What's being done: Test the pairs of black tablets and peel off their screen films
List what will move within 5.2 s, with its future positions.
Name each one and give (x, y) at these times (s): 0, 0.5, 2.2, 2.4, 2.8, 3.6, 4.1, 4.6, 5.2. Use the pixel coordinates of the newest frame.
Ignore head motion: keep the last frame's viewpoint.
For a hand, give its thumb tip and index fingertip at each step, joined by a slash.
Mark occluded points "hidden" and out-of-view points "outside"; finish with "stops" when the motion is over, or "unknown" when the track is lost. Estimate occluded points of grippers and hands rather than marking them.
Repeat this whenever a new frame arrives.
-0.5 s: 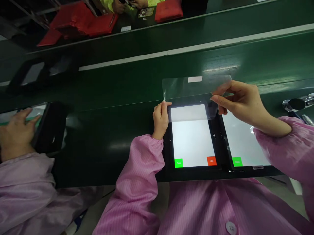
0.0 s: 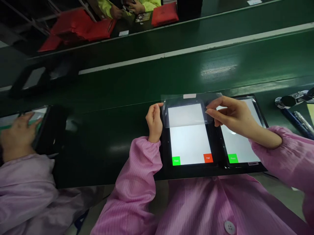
clear screen film with small label: (188, 111) (188, 137) stops
left hand: (157, 103)/(162, 106) (166, 162)/(160, 145) (168, 171)/(152, 148) (170, 154)/(155, 133) (160, 97)/(169, 105) (167, 103)/(171, 108) (166, 113)/(160, 107) (170, 156)/(158, 139) (172, 113)/(172, 108)
right hand: (205, 112)/(208, 113) (243, 173)/(226, 162) (263, 165)/(262, 144) (266, 153)/(259, 132) (238, 86)/(228, 96) (243, 88)/(227, 98) (253, 94)/(242, 96) (247, 156)/(238, 158) (212, 110)/(208, 106)

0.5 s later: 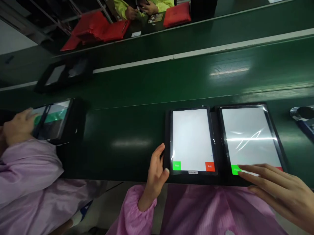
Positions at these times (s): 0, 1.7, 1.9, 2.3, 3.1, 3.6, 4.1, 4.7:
left hand: (167, 165)/(162, 147) (168, 174)/(155, 149) (171, 157)/(158, 134) (165, 100)/(174, 108) (172, 106)/(175, 110) (170, 116)/(165, 109) (171, 159)/(161, 140) (177, 116)/(176, 111)
right hand: (246, 186)/(228, 172) (270, 180)/(270, 156) (274, 167)/(268, 143) (248, 94)/(235, 102) (253, 96)/(235, 104) (264, 103)/(251, 104) (252, 170)/(242, 170) (217, 116)/(213, 111)

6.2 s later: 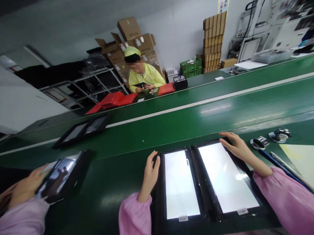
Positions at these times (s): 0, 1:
left hand: (158, 156)/(156, 153) (168, 160)/(164, 148)
right hand: (219, 138)/(216, 136) (227, 151)/(217, 134)

